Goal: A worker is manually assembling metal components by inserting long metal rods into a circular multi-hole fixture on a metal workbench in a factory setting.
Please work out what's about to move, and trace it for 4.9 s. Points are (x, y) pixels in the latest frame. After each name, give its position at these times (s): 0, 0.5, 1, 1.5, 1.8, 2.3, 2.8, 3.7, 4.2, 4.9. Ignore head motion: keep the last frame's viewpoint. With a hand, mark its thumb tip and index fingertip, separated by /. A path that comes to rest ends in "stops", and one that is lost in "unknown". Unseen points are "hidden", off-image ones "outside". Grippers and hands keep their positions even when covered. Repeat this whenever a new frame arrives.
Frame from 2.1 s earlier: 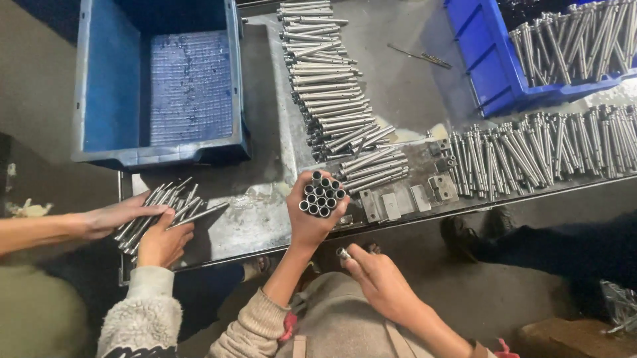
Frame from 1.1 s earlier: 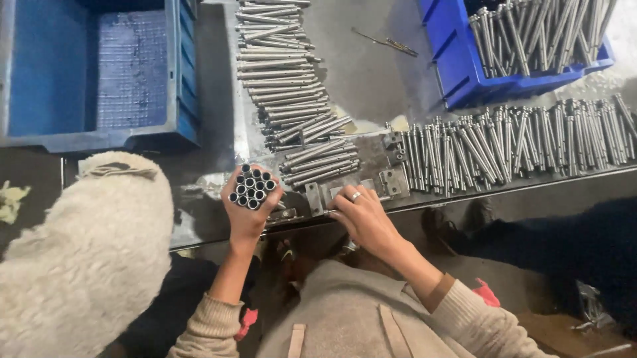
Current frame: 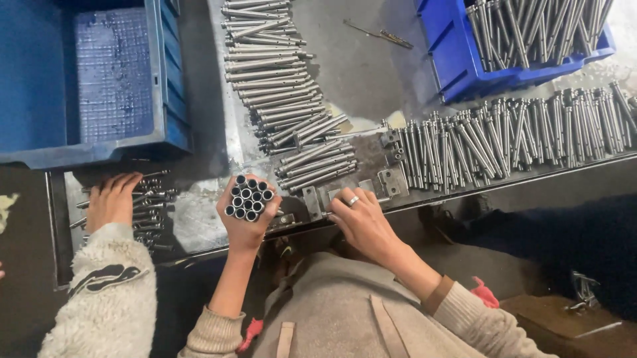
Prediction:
bundle of steel tubes: (248, 198) (249, 198) (247, 199) (247, 198) (246, 197) (248, 197) (246, 198) (254, 202) (232, 194) (243, 196)
steel tube: (352, 207) (352, 195) (348, 215) (352, 224) (362, 204) (355, 209) (353, 206) hidden hidden hidden
steel tube: hidden hidden hidden hidden hidden hidden hidden (300, 204) (283, 264) (300, 260)
left hand: (281, 192)/(267, 187) (281, 192)/(266, 186) (280, 194)/(265, 191) (281, 194)/(266, 190) (281, 193)/(265, 189) (279, 194)/(265, 188) (281, 195)/(267, 189) (283, 197)/(263, 189) (258, 194)/(249, 185) (269, 198)/(260, 188)
right hand: (330, 215)/(335, 213) (326, 197)/(330, 196) (357, 212)/(337, 217) (330, 231)/(353, 237) (336, 213)/(335, 206) (330, 217)/(331, 213) (328, 217)/(331, 214) (292, 201)/(282, 185) (278, 238)/(270, 258) (292, 231)/(285, 249)

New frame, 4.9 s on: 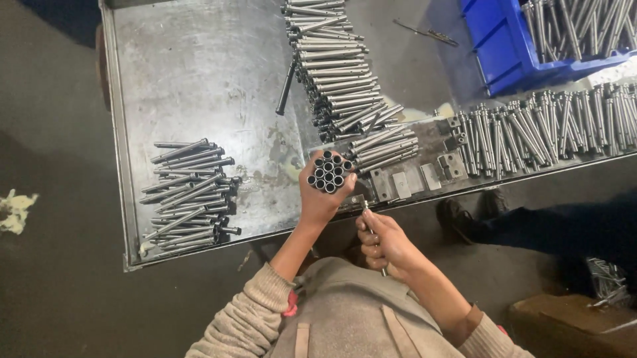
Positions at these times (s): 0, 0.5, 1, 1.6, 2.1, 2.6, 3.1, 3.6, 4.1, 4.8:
bundle of steel tubes: (328, 172) (334, 171) (324, 183) (332, 176) (326, 172) (334, 180) (336, 182) (330, 175) (344, 179) (324, 176)
steel tube: (374, 238) (421, 188) (551, 121) hidden hidden hidden hidden hidden hidden hidden
steel tube: hidden hidden hidden (390, 194) (356, 236) (380, 239) (425, 192) (470, 190) hidden hidden
steel tube: hidden hidden hidden hidden hidden hidden hidden hidden (374, 179) (356, 244)
left hand: (354, 173)/(345, 164) (361, 169)/(350, 161) (352, 168)/(339, 166) (356, 173)/(345, 161) (351, 168)/(338, 161) (365, 173)/(348, 164) (360, 169)/(348, 165) (358, 167)/(344, 166) (374, 180)/(354, 164) (348, 169)/(340, 164)
right hand: (365, 210)/(358, 228) (398, 192)/(398, 190) (526, 120)/(534, 114) (380, 190)/(370, 205) (353, 214)/(351, 238) (375, 214)/(363, 235) (398, 199)/(400, 197) (447, 192)/(445, 192) (376, 181)/(374, 162) (352, 219)/(352, 241)

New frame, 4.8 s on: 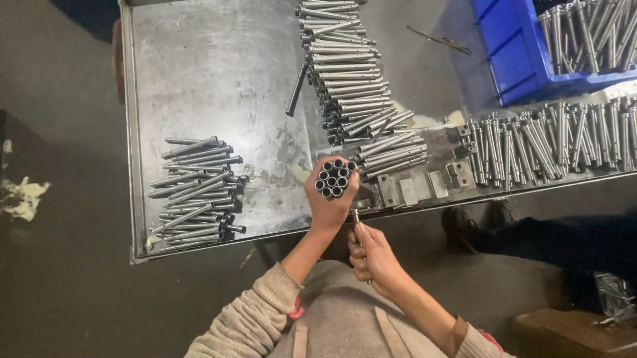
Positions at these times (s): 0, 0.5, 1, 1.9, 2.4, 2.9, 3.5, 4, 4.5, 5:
steel tube: (362, 247) (381, 242) (432, 193) hidden hidden hidden hidden hidden hidden hidden
steel tube: hidden hidden hidden (370, 228) (365, 247) (373, 239) (432, 197) (575, 133) hidden hidden
steel tube: hidden hidden hidden hidden hidden hidden hidden hidden (375, 172) (360, 236)
left hand: (358, 172)/(350, 166) (365, 173)/(356, 167) (363, 169)/(357, 168) (361, 169)/(357, 169) (358, 169)/(354, 162) (364, 171)/(359, 166) (367, 166)/(361, 164) (369, 170)/(365, 167) (370, 172)/(359, 170) (367, 171)/(351, 170)
right hand: (359, 222)/(358, 244) (381, 235)/(373, 233) (406, 201)/(413, 201) (372, 214)/(364, 233) (359, 220)/(355, 242) (375, 222)/(366, 238) (407, 198)/(410, 195) (555, 127)/(562, 117) (382, 180)/(376, 187) (360, 219)/(350, 237)

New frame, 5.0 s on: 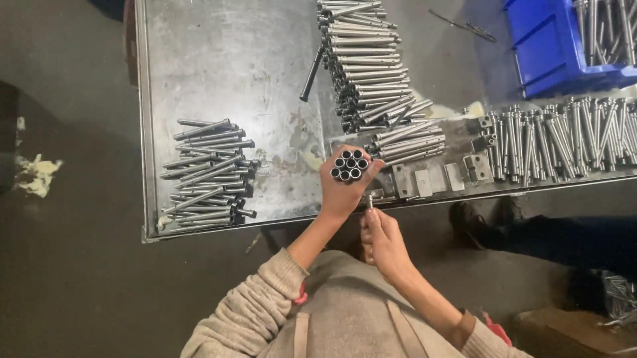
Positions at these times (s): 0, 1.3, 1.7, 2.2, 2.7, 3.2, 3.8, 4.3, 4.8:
bundle of steel tubes: (348, 166) (362, 171) (353, 165) (353, 171) (357, 173) (349, 169) (353, 166) (354, 168) (352, 173)
steel tube: (371, 227) (386, 232) (446, 189) (596, 135) hidden hidden hidden hidden hidden
steel tube: hidden hidden hidden hidden (393, 161) (376, 239) (425, 208) (441, 176) (595, 144)
left hand: (383, 161)/(367, 158) (391, 169)/(379, 156) (383, 157)/(375, 151) (377, 158)/(377, 155) (385, 161)/(380, 157) (374, 158)/(372, 156) stops
right hand: (372, 209)/(361, 227) (386, 220)/(377, 239) (424, 188)/(425, 185) (562, 135)/(570, 128) (391, 170)/(389, 178) (371, 215)/(362, 231) (417, 210)/(410, 200) (418, 181)/(418, 179) (558, 143)/(570, 133)

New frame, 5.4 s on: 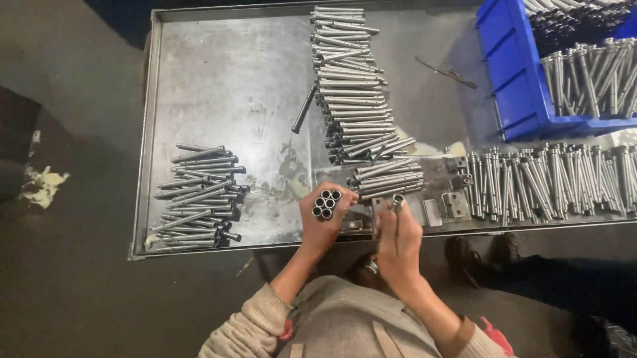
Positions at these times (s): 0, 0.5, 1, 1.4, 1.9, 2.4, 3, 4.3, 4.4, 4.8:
bundle of steel tubes: (325, 204) (321, 199) (320, 195) (326, 191) (323, 193) (326, 191) (335, 194) (328, 200) stops
steel tube: (396, 209) (349, 264) (351, 267) (358, 264) (351, 267) (350, 268) (361, 88) hidden hidden hidden
left hand: (354, 190)/(350, 196) (345, 192)/(346, 193) (341, 186)/(345, 182) (343, 183)/(348, 178) (343, 186)/(347, 181) (345, 189)/(347, 179) (356, 187)/(354, 183) (351, 193)/(347, 203) stops
right hand: (377, 212)/(368, 218) (347, 234)/(345, 257) (347, 239)/(349, 266) (351, 244)/(345, 256) (347, 238)/(347, 261) (347, 237)/(347, 262) (357, 101)/(348, 99) (351, 236)/(341, 257) (350, 235)/(343, 256) (349, 237)/(345, 262)

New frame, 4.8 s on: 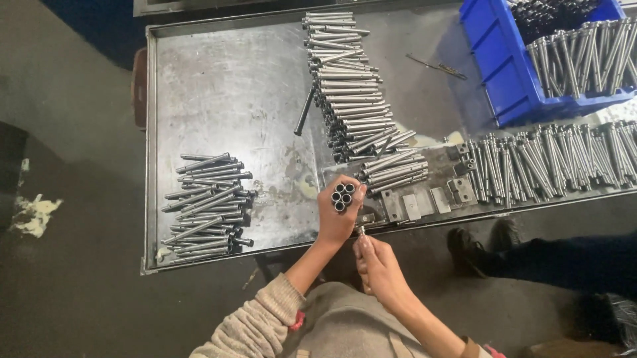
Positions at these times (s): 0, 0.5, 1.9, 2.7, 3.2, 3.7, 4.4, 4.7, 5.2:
bundle of steel tubes: (342, 196) (346, 193) (349, 197) (340, 196) (339, 187) (338, 188) (357, 199) (337, 195) (335, 189)
steel tube: (364, 257) (385, 254) (503, 154) hidden hidden hidden hidden hidden hidden
steel tube: hidden hidden hidden (371, 260) (368, 259) (374, 161) hidden hidden hidden
steel tube: hidden hidden hidden hidden hidden hidden (379, 210) (382, 228) (364, 259)
left hand: (364, 184)/(362, 193) (366, 180)/(366, 184) (372, 185)/(369, 171) (360, 186)/(362, 175) (356, 182)/(351, 161) (351, 176)/(355, 166) (369, 191)/(376, 175) (354, 181)/(365, 182) (355, 180)/(359, 172)
right hand: (364, 229)/(363, 254) (377, 223)/(371, 242) (482, 158)/(492, 138) (363, 234)/(362, 253) (362, 232)/(366, 255) (371, 165)/(382, 179) (378, 206)/(370, 191) (383, 221)/(377, 236) (362, 231)/(361, 254)

